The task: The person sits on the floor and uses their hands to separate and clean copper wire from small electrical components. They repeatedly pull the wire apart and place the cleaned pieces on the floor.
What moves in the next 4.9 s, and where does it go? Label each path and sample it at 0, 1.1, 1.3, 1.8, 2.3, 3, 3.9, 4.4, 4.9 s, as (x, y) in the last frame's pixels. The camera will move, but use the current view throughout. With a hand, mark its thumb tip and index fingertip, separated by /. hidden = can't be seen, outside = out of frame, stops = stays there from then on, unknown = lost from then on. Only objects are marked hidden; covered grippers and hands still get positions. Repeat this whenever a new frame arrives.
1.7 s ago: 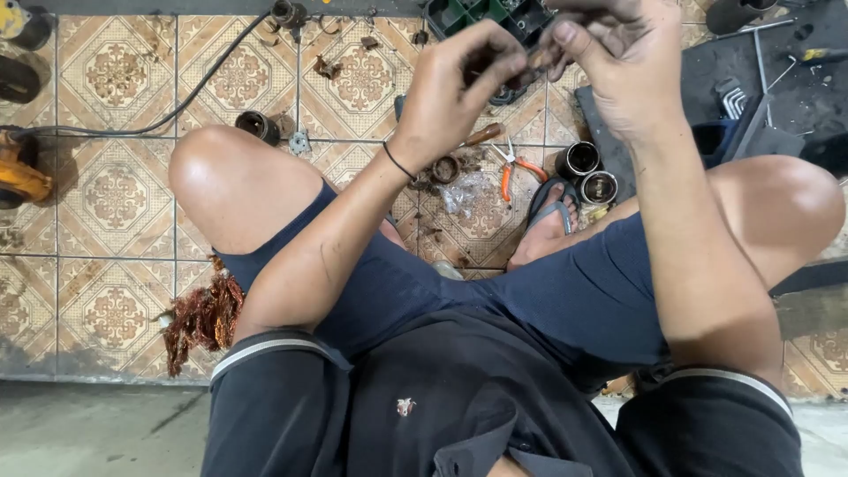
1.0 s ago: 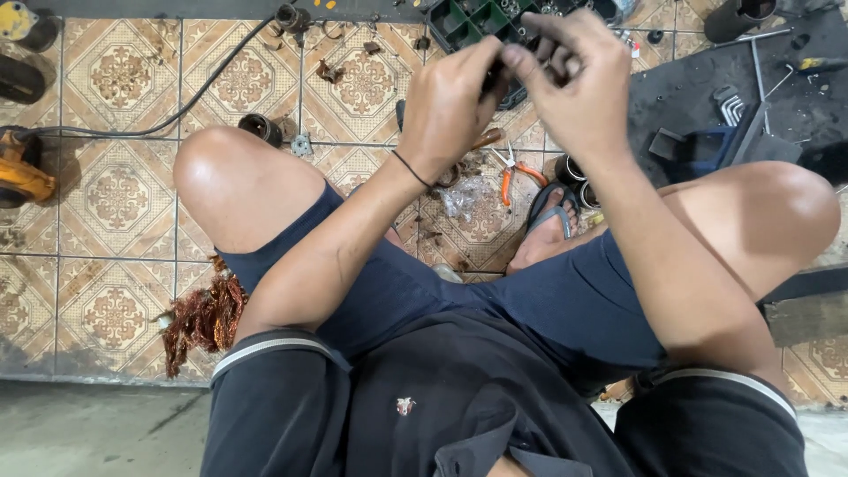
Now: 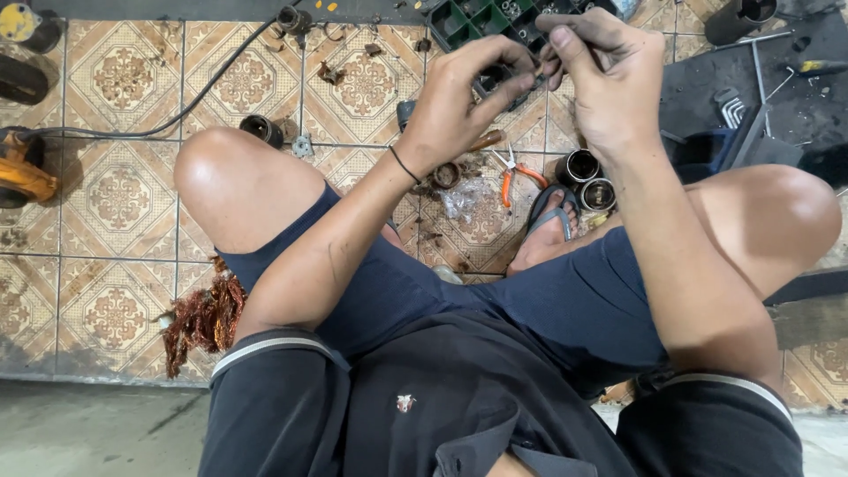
small component with thin copper wire: (541, 64) (492, 56) (492, 51) (492, 75) (474, 111) (499, 89) (506, 71) (506, 64) (512, 72)
left hand: (534, 79)/(530, 72) (497, 40)/(502, 25) (491, 35)/(498, 20) (484, 84)/(485, 87) (459, 112)/(468, 108) (480, 106)/(493, 103) (505, 90)/(517, 78) (515, 81)/(512, 68) (523, 81)/(526, 73)
right hand: (545, 30)/(538, 24) (472, 96)/(471, 64) (499, 79)/(493, 72) (510, 76)/(514, 45) (491, 111)/(488, 111) (512, 81)/(509, 77) (514, 65)/(518, 48) (513, 56)/(520, 52) (511, 57)/(518, 55)

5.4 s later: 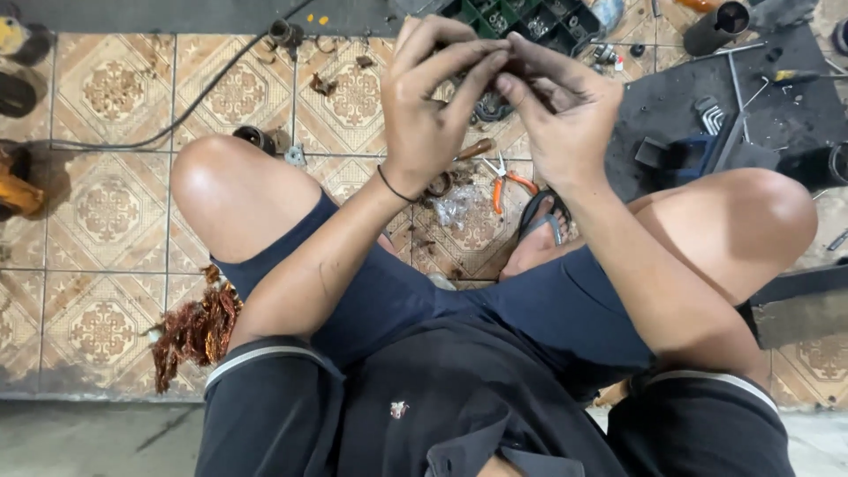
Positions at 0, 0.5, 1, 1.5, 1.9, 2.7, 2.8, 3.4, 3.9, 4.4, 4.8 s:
small component with thin copper wire: (506, 61) (516, 63) (537, 75) (541, 75) (511, 93) (513, 98) (515, 102) (532, 67) (515, 64) (509, 69) (509, 70)
left hand: (499, 54)/(500, 42) (510, 63)/(516, 33) (513, 105)/(528, 85) (525, 101)/(532, 87) (502, 107)/(502, 79) (508, 106)/(509, 88) (508, 104)/(514, 92) (501, 73)/(511, 52) (502, 64)/(507, 43) stops
right hand: (496, 80)/(514, 40) (509, 67)/(511, 63) (562, 31)/(574, 21) (573, 46)/(584, 31) (521, 101)/(520, 90) (521, 114)/(521, 113) (520, 126)/(523, 114) (550, 55)/(553, 47) (519, 61)/(522, 64) (510, 71)/(518, 65) (511, 84)/(516, 65)

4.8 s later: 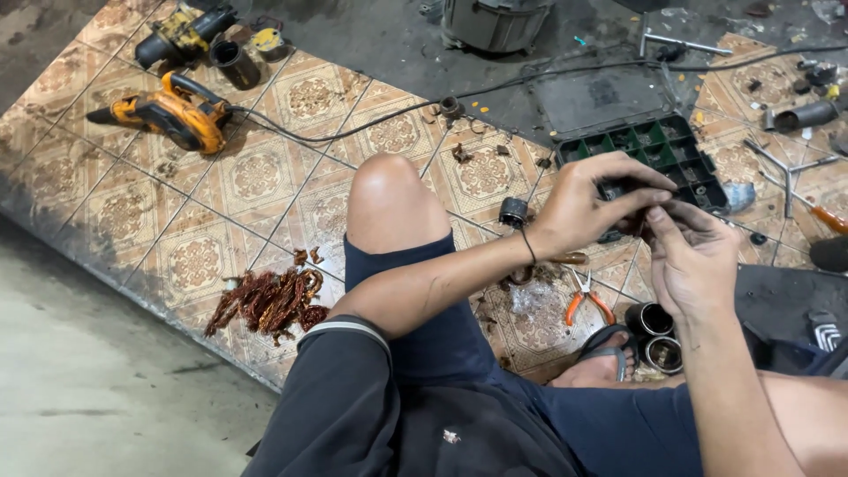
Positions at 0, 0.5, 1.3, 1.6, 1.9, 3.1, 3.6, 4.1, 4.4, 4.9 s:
small component with thin copper wire: (660, 204) (656, 209) (670, 218) (655, 229) (658, 223) (638, 221) (664, 206) (669, 196) (660, 197) (651, 202)
left hand: (663, 197)/(672, 186) (656, 200)/(668, 190) (654, 226)/(650, 227) (643, 225)/(638, 214) (645, 222)/(664, 197) (636, 218)/(641, 209) (654, 204)/(677, 183) (656, 190)/(660, 183) stops
right hand: (650, 215)/(660, 203) (642, 221)/(653, 208) (705, 226)/(710, 218) (671, 242)/(666, 233) (662, 244)/(658, 236) (639, 233)/(632, 230) (660, 217)/(668, 210) (680, 204)/(686, 196) (661, 206)/(659, 200) (651, 209)/(649, 203)

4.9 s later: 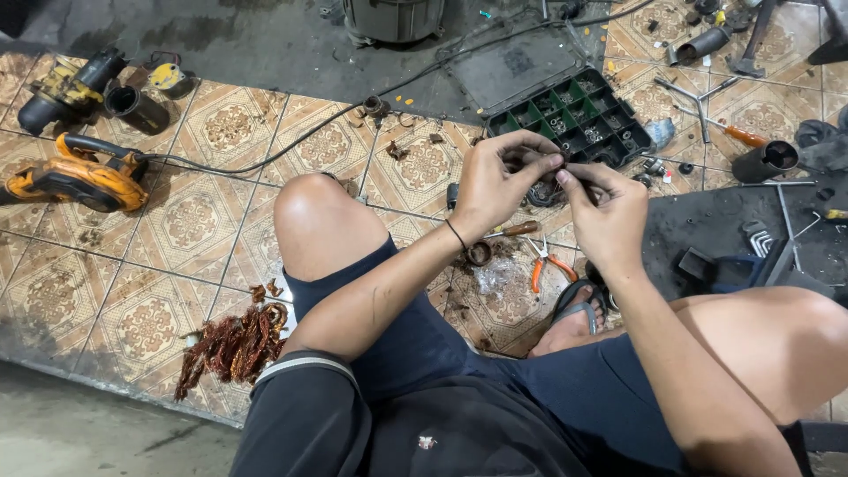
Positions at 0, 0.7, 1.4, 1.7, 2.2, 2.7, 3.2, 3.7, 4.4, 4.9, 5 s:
small component with thin copper wire: (560, 167) (560, 167) (547, 196) (561, 188) (548, 187) (546, 202) (547, 201) (545, 221) (575, 177) (570, 167) (566, 157)
left hand: (558, 158)/(558, 146) (557, 158)/(557, 147) (558, 205)/(570, 199) (558, 166)/(564, 167) (550, 171)/(556, 168) (537, 210)/(543, 206) (544, 210)/(548, 203) (537, 232)/(537, 232) (576, 188)/(580, 179) (582, 181)/(581, 170) (572, 170)/(574, 156)
right hand: (564, 173)/(560, 168) (560, 169)/(565, 161) (545, 213)/(547, 197) (549, 197)/(543, 187) (549, 205)/(546, 197) (553, 210)/(545, 195) (557, 203)/(547, 195) (560, 228)/(548, 213) (584, 170)/(588, 165) (574, 144)/(581, 136) (569, 146)/(576, 125)

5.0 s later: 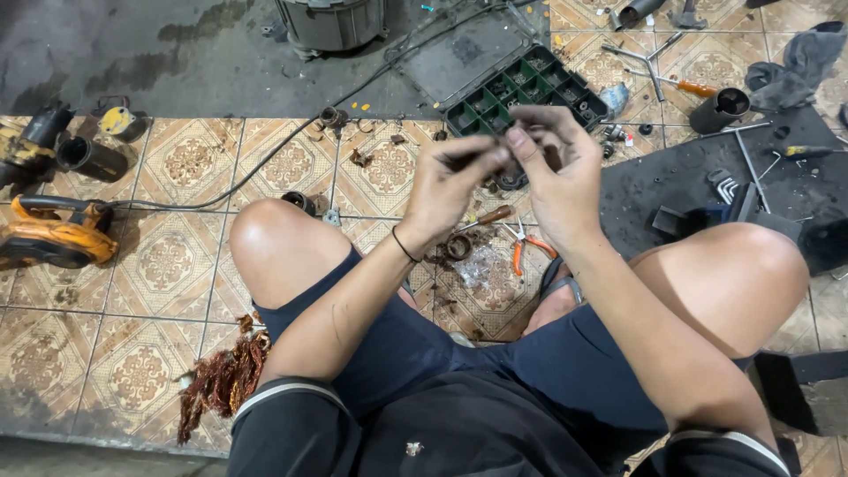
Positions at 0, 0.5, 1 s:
small component with thin copper wire: (505, 143) (442, 114) (442, 114)
left hand: (514, 156)/(514, 141) (437, 112)/(435, 91) (440, 118)/(433, 93)
right hand: (506, 132)/(509, 111) (449, 194)/(454, 141) (440, 201)/(438, 169)

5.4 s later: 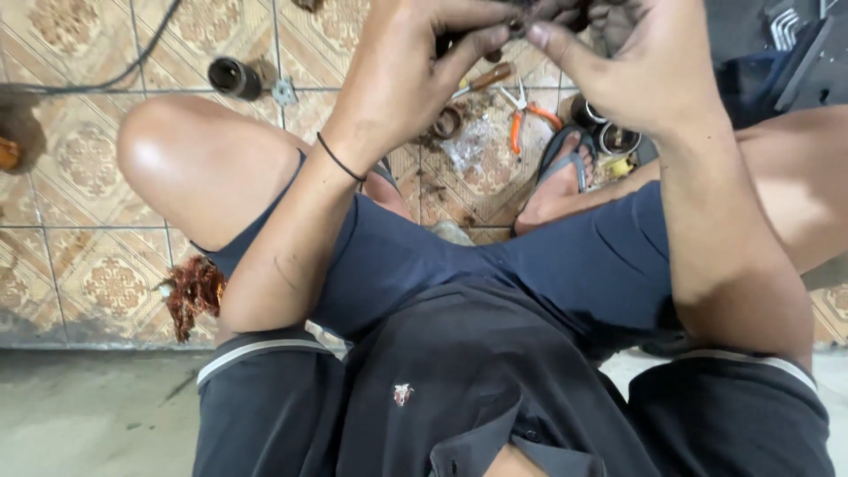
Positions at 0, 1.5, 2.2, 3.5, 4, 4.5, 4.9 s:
small component with thin copper wire: (519, 27) (525, 80) (519, 30) hidden hidden hidden (510, 52)
left hand: (507, 31)/(518, 13) (498, 101)/(527, 89) (498, 35)/(513, 22) (492, 25)/(522, 27) unknown
right hand: (531, 25)/(546, 12) outside/(589, 6) outside unknown

